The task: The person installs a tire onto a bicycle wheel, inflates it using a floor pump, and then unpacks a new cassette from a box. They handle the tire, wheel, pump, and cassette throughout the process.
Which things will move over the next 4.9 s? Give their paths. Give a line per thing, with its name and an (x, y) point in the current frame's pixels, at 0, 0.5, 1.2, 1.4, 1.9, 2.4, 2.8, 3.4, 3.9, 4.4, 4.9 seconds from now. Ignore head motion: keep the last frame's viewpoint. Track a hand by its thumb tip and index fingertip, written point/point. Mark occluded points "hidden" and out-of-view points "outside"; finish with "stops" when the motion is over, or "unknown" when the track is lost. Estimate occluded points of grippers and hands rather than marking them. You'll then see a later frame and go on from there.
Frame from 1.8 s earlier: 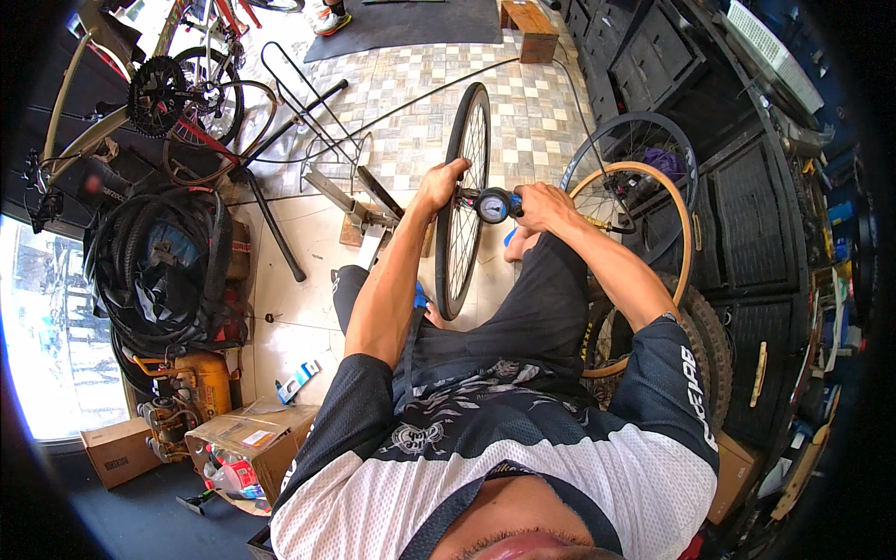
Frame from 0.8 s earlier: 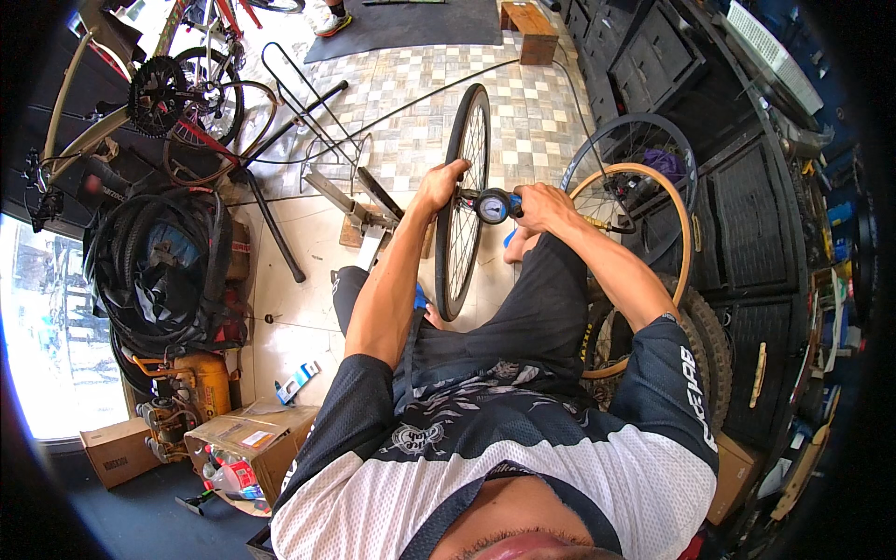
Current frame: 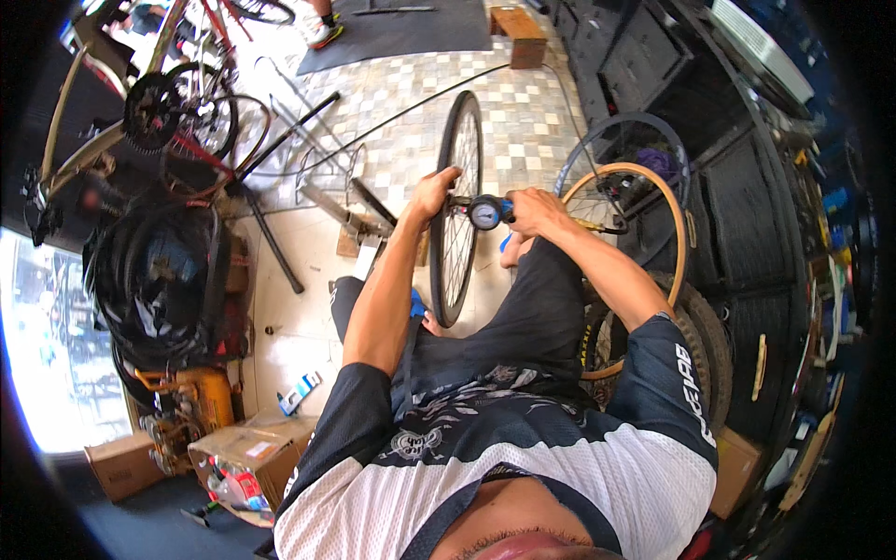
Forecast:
black bicycle wheel with tan-wall tire: (456, 209) (464, 196) (469, 186) (474, 189) (476, 194) (476, 195) (484, 196) (489, 197) (479, 194) (477, 191) (466, 193)
blue tire inflator with gauge: (493, 213) (596, 128) (752, 124) (742, 127) stops
left hand: (456, 171)/(453, 180) (432, 153)/(413, 158) (425, 135)/(406, 139) (428, 132)/(409, 135) (450, 125)/(432, 120) (457, 131)/(442, 121) (473, 129)/(460, 119) (474, 129)/(462, 120) (461, 125)/(447, 117) (458, 129)/(443, 117) (443, 113)/(435, 134)
right hand: (513, 222)/(514, 208) (593, 147)/(614, 133) (733, 118)/(747, 138) (723, 121)/(737, 140) (777, 256)/(788, 255) (799, 389)/(804, 393) (818, 358)/(821, 362) (808, 359)/(809, 366) (808, 366)/(810, 365) (807, 339)/(812, 329) (819, 342)/(826, 334)

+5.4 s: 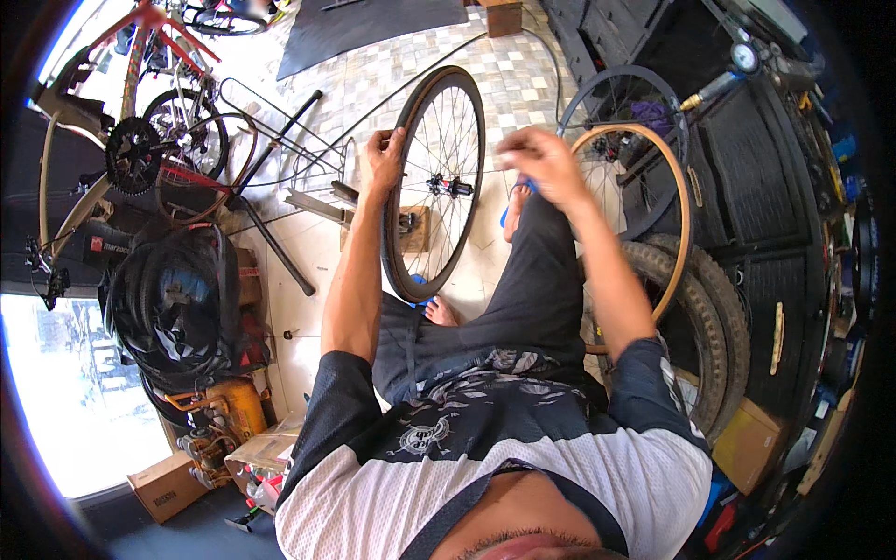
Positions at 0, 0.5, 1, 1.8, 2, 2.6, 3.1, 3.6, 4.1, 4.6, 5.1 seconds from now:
black bicycle wheel with tan-wall tire: (435, 185) (426, 187) (422, 185) (420, 186) (423, 185) (439, 184) (467, 180) (465, 182) (452, 182) (487, 183) (495, 173)
left hand: (400, 128)/(395, 140) (390, 144)/(386, 156) (391, 143)/(385, 151) (394, 143)/(386, 150) (394, 144)/(386, 152) (404, 138)/(397, 145) (434, 125)/(422, 136) (437, 125)/(426, 135) (432, 132)/(420, 138) (484, 102)/(463, 97) (507, 87)/(493, 80)
right hand: (507, 160)/(500, 149) (406, 190)/(399, 186) (404, 189)/(397, 187) (407, 181)/(401, 189) (405, 178)/(397, 187) (411, 176)/(405, 188) (431, 163)/(422, 176) (432, 167)/(423, 177) (429, 170)/(419, 181) (489, 156)/(496, 143) unknown

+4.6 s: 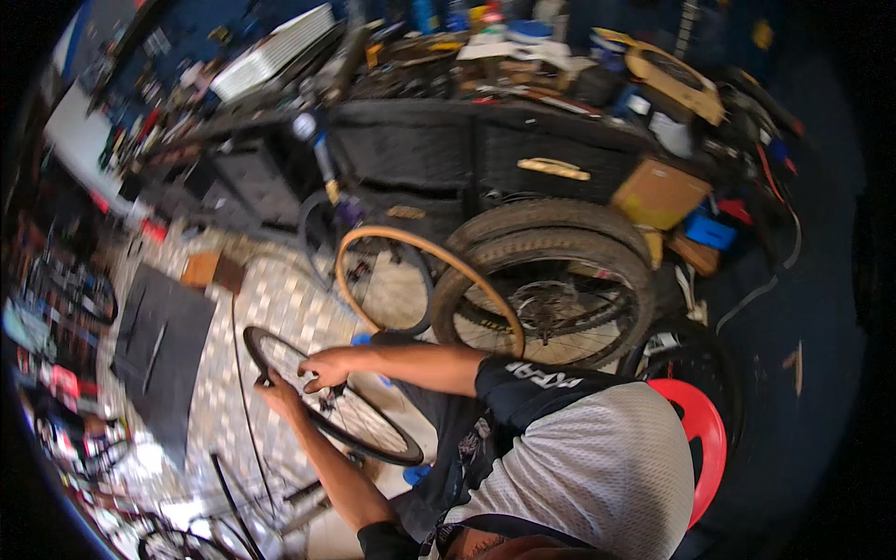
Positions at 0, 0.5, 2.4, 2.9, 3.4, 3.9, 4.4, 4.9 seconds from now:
black bicycle wheel with tan-wall tire: (333, 396) (332, 383) (259, 467) (253, 492) (278, 470) (182, 428) (284, 421) (272, 440)
round metal brake rotor: (675, 71) (658, 61) hidden hidden hidden hidden hidden hidden
left hand: (268, 366)/(259, 377) (267, 337)/(258, 343) (210, 523)/(208, 515) outside outside outside (234, 542)/(253, 535) outside
right hand: (307, 390)/(302, 377) (644, 77)/(655, 43) (325, 332)/(324, 298) (263, 311)/(263, 320) (280, 302)/(290, 306) (276, 224)/(255, 253) (307, 245)/(313, 258) (292, 249)/(293, 257)

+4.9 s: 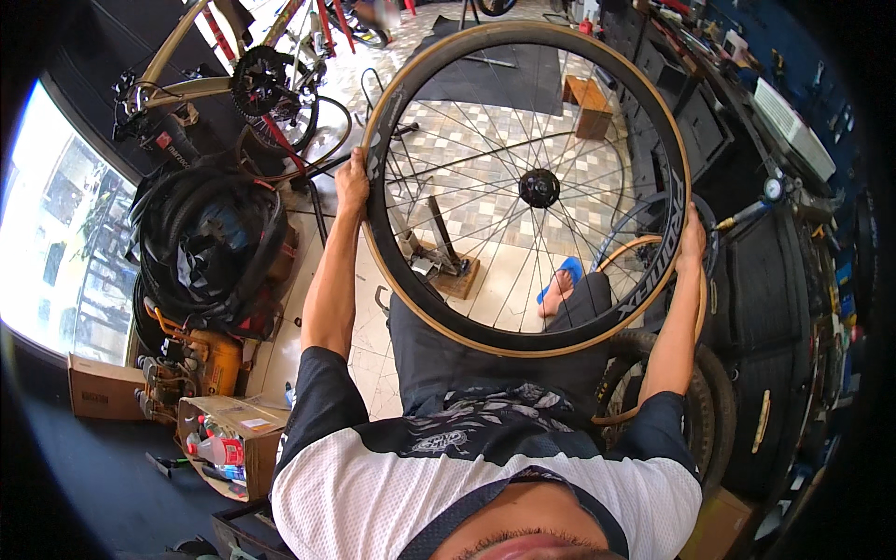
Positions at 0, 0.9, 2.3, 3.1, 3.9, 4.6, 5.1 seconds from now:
black bicycle wheel with tan-wall tire: (529, 189) (518, 202) (603, 166) (508, 217) (490, 215) (506, 181) (555, 205)
left hand: (355, 145)/(363, 170) (339, 187)/(350, 207) (502, 98)/(490, 101) (507, 207)/(516, 212) (495, 203)/(512, 216) (502, 171)/(510, 192) (519, 186)/(518, 204)
right hand: (694, 201)/(681, 201) (689, 196)/(672, 216) (680, 282)/(694, 244) (556, 226)/(576, 185) (526, 254)/(557, 213) (531, 168)/(564, 181) (567, 191)/(562, 208)

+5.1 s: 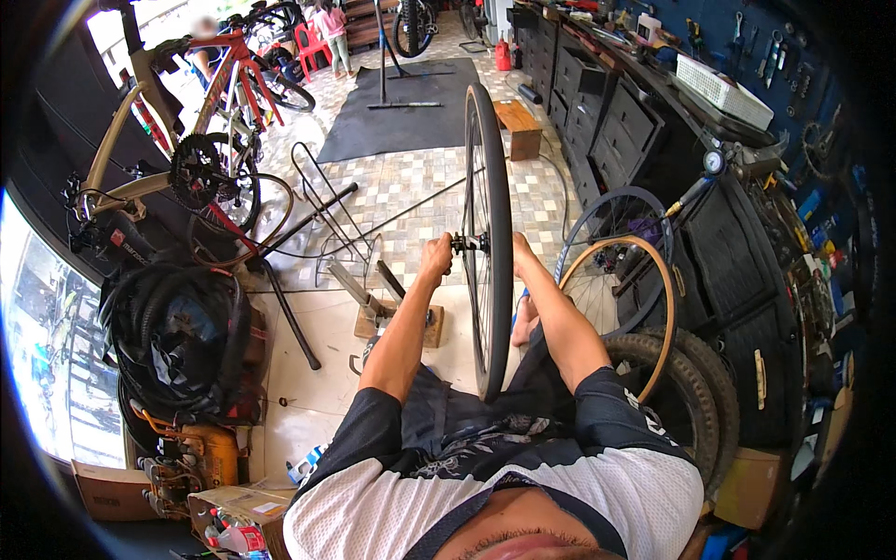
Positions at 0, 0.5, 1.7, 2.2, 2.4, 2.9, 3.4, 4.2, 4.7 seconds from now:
black bicycle wheel with tan-wall tire: (486, 242) (468, 246) (471, 243) (471, 242) (447, 234) (404, 251) (414, 228) (418, 258) (490, 304)
small black hub end cap: hidden hidden hidden hidden hidden hidden (462, 213) (493, 266) (523, 299)
left hand: (446, 234)/(450, 252) (436, 237)/(440, 257) (440, 235)/(440, 256) (440, 232)/(440, 251) (421, 227)/(429, 249) (348, 256)/(344, 264) (297, 251)/(301, 244) (251, 326)/(261, 310) (351, 328)/(368, 322)
right hand: (495, 226)/(494, 244) (484, 228)/(485, 247) (485, 223)/(486, 245) (489, 223)/(488, 241) (479, 216)/(475, 230) (450, 224)/(455, 237) (468, 225)/(461, 211) (480, 275)/(496, 266) (546, 317)/(548, 300)

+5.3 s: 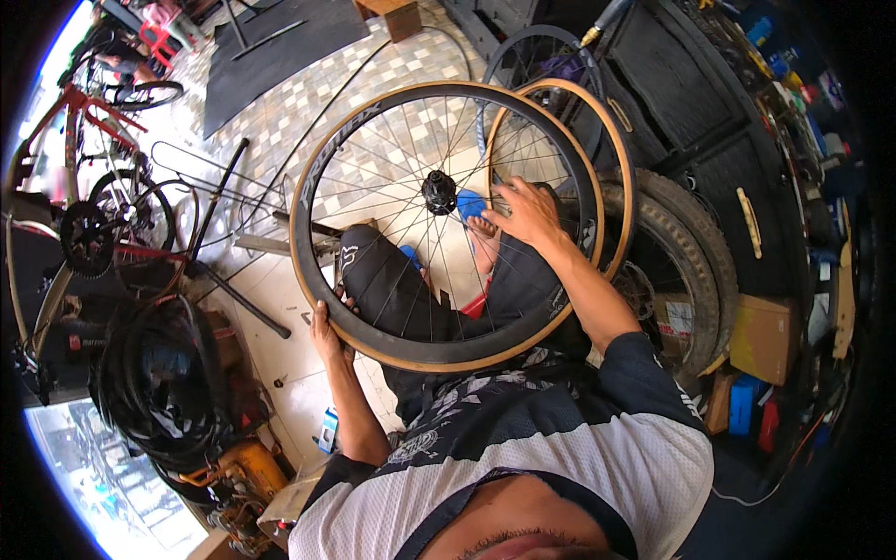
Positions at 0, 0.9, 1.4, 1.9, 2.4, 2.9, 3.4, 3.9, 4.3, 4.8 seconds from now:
black bicycle wheel with tan-wall tire: (445, 217) (423, 209) (398, 232) (389, 240) (390, 234) (379, 236) (391, 242) stops
brown cardboard packaging tray: (844, 301) (844, 301) (844, 301) (844, 301) (844, 301) (844, 301) (844, 301) (854, 314) (847, 287) (858, 280)
small black hub end cap: (496, 207) (479, 196) (453, 202) (444, 203) (445, 202) (427, 200) hidden hidden hidden hidden
left hand: (320, 301)/(327, 292) (365, 237)/(361, 225) (348, 273)/(339, 259) (348, 273)/(333, 259) (347, 262)/(335, 257) (337, 260)/(324, 257) (362, 178)/(353, 170) (379, 183)/(375, 179) (380, 190)/(378, 186) (382, 190)/(379, 189)
right hand: (491, 209)/(500, 194) (468, 203)/(478, 196) (442, 211)/(450, 203) (433, 210)/(442, 203) (432, 210)/(442, 202) (412, 211)/(426, 202) (425, 213)/(427, 190) unknown

